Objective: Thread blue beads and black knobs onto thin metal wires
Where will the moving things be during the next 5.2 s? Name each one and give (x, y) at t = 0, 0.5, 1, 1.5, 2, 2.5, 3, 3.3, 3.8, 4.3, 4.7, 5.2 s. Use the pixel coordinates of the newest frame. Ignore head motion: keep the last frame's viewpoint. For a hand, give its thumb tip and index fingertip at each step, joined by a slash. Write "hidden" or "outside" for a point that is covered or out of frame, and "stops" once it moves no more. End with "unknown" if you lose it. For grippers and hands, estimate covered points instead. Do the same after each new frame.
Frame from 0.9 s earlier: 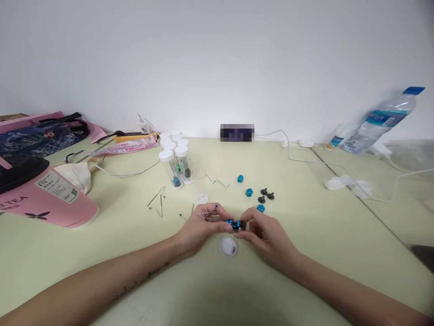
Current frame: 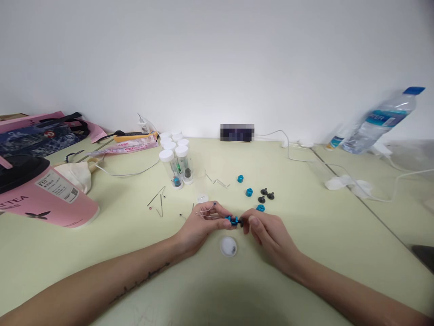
right hand: (249, 215)/(246, 233) (241, 223)/(248, 236) (243, 221)/(246, 236) (239, 226)/(241, 226) (238, 228)/(241, 226) (234, 227)/(241, 233) (237, 220)/(249, 238) (236, 228)/(242, 231) (242, 222)/(241, 223) (243, 226)/(242, 226) (241, 231)/(241, 221) (241, 227)/(240, 222)

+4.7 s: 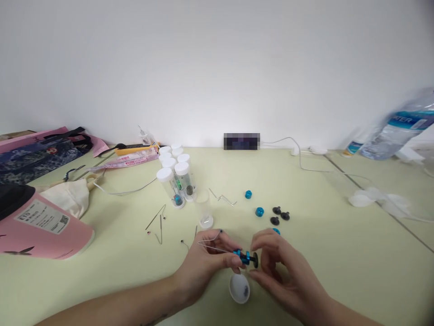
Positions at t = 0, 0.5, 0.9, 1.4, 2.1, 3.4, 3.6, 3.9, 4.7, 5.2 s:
right hand: (253, 268)/(252, 254) (253, 264)/(252, 254) (256, 254)/(252, 247) (253, 262)/(252, 245) (252, 254)/(256, 270) (252, 260)/(253, 262) (253, 256)/(259, 274) (253, 258)/(252, 259) (253, 253)/(263, 278) (250, 259)/(255, 260)

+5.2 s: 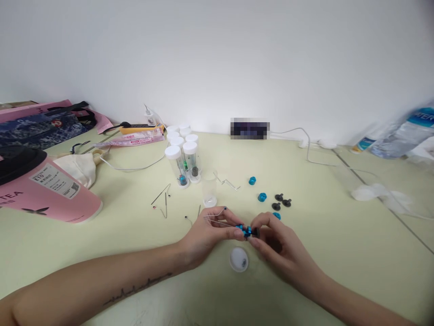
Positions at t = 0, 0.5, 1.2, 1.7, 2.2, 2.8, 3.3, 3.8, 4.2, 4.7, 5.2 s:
right hand: (252, 236)/(256, 238) (256, 232)/(262, 253) (254, 235)/(252, 232) (253, 233)/(256, 242) (253, 234)/(257, 246) (252, 235)/(255, 242) (253, 234)/(257, 247) (251, 235)/(254, 235) (252, 236)/(255, 237) stops

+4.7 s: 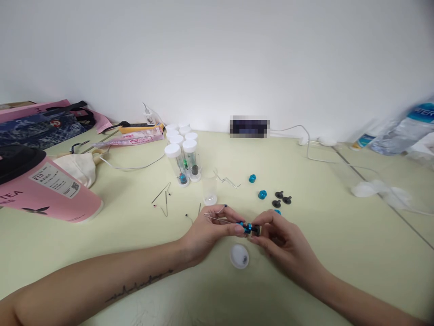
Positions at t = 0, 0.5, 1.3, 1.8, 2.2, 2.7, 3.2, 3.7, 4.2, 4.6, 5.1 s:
right hand: (252, 234)/(257, 235) (251, 233)/(257, 235) (251, 234)/(259, 239) (252, 232)/(260, 246) (253, 232)/(260, 247) (251, 235)/(259, 242) (252, 233)/(259, 242) (251, 235)/(258, 236) (252, 235)/(256, 235) (254, 233)/(259, 246) (251, 232)/(257, 235)

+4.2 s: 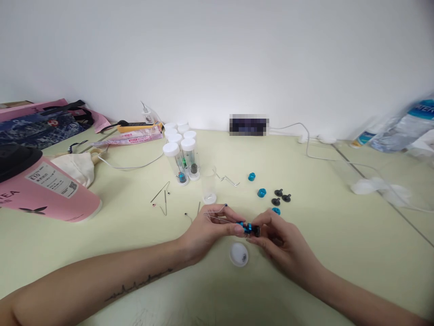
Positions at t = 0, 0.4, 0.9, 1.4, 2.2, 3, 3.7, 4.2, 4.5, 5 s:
right hand: (252, 233)/(256, 234) (253, 231)/(258, 244) (250, 230)/(256, 233) (250, 231)/(257, 233) (249, 233)/(258, 233) (250, 229)/(257, 234) (255, 224)/(258, 242) (251, 228)/(257, 235) (251, 231)/(257, 230) (251, 228)/(256, 230)

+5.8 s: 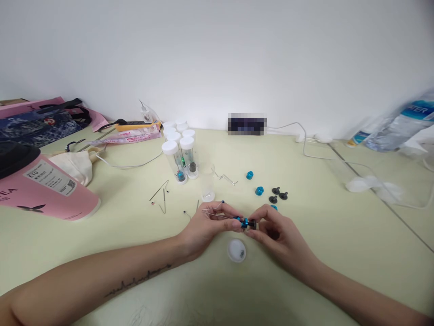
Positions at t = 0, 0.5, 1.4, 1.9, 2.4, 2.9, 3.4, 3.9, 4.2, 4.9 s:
right hand: (247, 226)/(255, 229) (246, 230)/(255, 230) (250, 223)/(256, 232) (250, 225)/(256, 241) (251, 222)/(255, 241) (251, 223)/(258, 244) (251, 224)/(258, 241) (250, 225)/(257, 237) (248, 225)/(255, 232) (261, 213)/(254, 226)

